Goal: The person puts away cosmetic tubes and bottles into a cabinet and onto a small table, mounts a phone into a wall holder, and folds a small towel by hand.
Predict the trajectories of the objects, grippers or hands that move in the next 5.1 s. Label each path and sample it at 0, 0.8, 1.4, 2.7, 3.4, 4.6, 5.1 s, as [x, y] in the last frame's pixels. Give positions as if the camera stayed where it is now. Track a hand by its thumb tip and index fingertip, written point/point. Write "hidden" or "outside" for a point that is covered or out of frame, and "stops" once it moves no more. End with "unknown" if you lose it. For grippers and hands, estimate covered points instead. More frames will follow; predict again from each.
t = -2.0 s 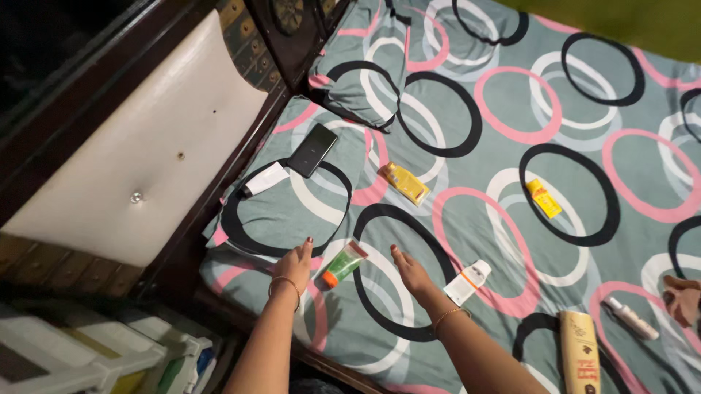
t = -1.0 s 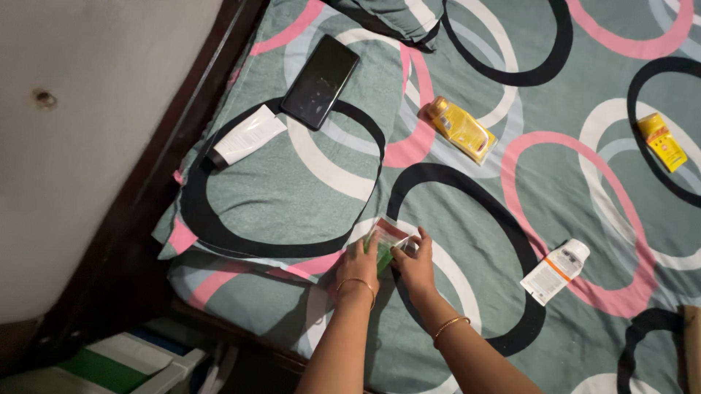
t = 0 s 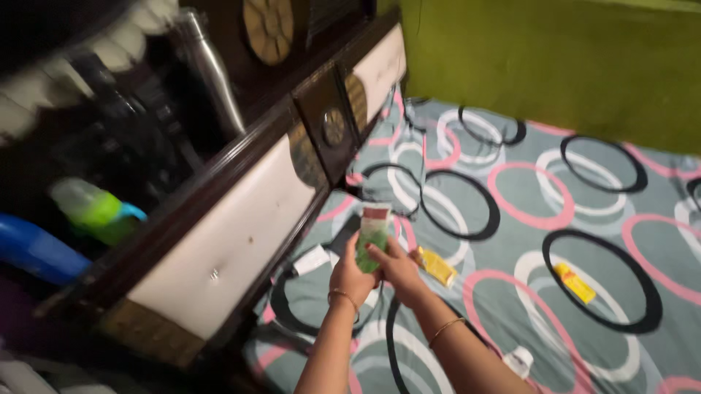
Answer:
green tube with orange cap: [372, 239] [247, 252] outside hidden hidden hidden hidden
left hand: [383, 272]/[359, 232] [283, 312]/[226, 264] unknown
right hand: [370, 247]/[368, 241] [245, 280]/[243, 264] unknown

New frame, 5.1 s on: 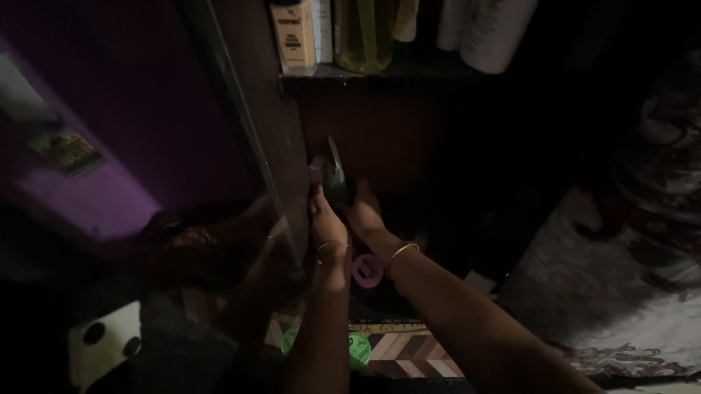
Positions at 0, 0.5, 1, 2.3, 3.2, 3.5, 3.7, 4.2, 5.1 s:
left hand: [326, 204]/[319, 185] [344, 214]/[335, 198] [513, 267]/[498, 251] outside outside outside outside outside outside
right hand: [342, 199]/[351, 185] [369, 201]/[384, 182] [520, 271]/[508, 241] unknown

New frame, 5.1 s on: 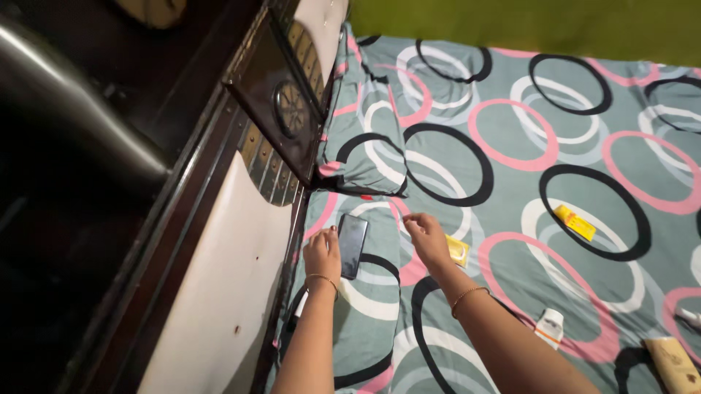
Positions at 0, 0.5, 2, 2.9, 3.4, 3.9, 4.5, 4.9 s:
black smartphone: [350, 245] [350, 245] [385, 240] [550, 266] [669, 359] outside hidden hidden
left hand: [333, 231]/[333, 234] [324, 234]/[324, 235] [379, 225]/[373, 219] [562, 243]/[545, 237] [700, 347]/[673, 327] outside unknown
right hand: [407, 222]/[404, 220] [368, 236]/[366, 234] [392, 226]/[399, 210] [600, 262]/[598, 250] outside outside unknown

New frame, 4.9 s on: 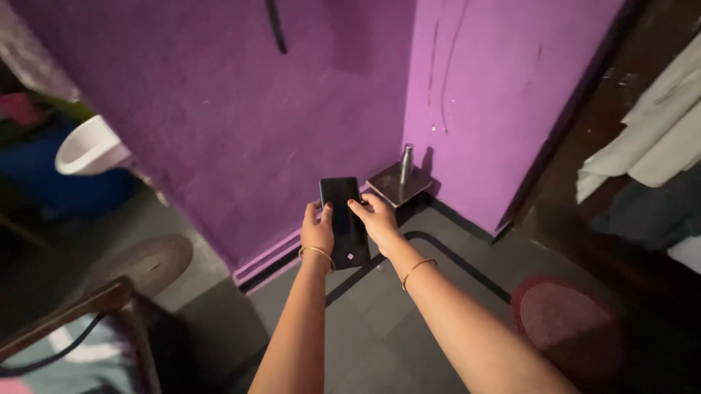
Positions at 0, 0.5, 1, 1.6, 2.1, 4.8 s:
black smartphone: [344, 222] [452, 184] [501, 151] [559, 101] [590, 60] outside
left hand: [329, 206]/[324, 205] [435, 168]/[428, 167] [488, 136]/[478, 134] [550, 86]/[543, 85] [578, 46]/[576, 45] outside
right hand: [350, 202]/[355, 202] [456, 168]/[459, 168] [511, 138]/[512, 140] [575, 92]/[577, 91] [605, 58]/[610, 49] outside

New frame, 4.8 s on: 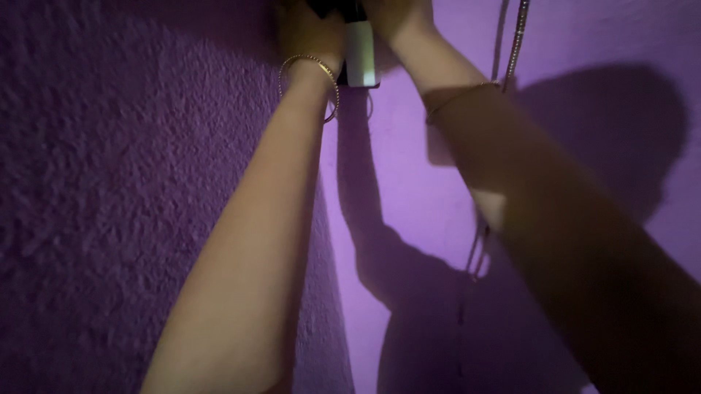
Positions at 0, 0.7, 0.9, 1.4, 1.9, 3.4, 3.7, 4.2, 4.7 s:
black smartphone: [342, 15] [321, 72] [306, 106] [311, 124] hidden hidden hidden hidden hidden
left hand: [331, 12]/outside [314, 83]/[298, 52] [300, 112]/[273, 83] [222, 189]/[185, 148] outside unknown
right hand: [365, 2]/outside [325, 89]/[345, 48] [310, 128]/[331, 92] [245, 164]/[261, 131] outside unknown

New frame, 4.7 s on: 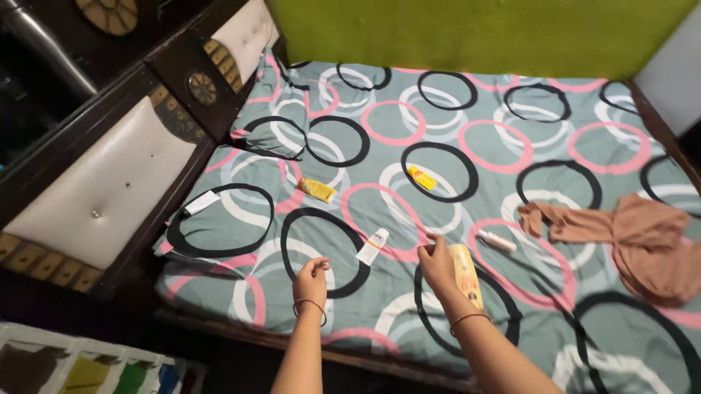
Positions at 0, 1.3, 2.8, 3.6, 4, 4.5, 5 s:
white tube with orange stripe: [372, 246] [358, 278] [337, 222] [167, 292] outside hidden hidden
left hand: [319, 269]/[325, 261] [338, 277]/[339, 267] [321, 227]/[318, 216] [160, 313]/[165, 306] outside unknown
right hand: [421, 248]/[430, 235] [360, 272]/[365, 259] [335, 233]/[348, 213] [176, 323]/[181, 284] outside unknown

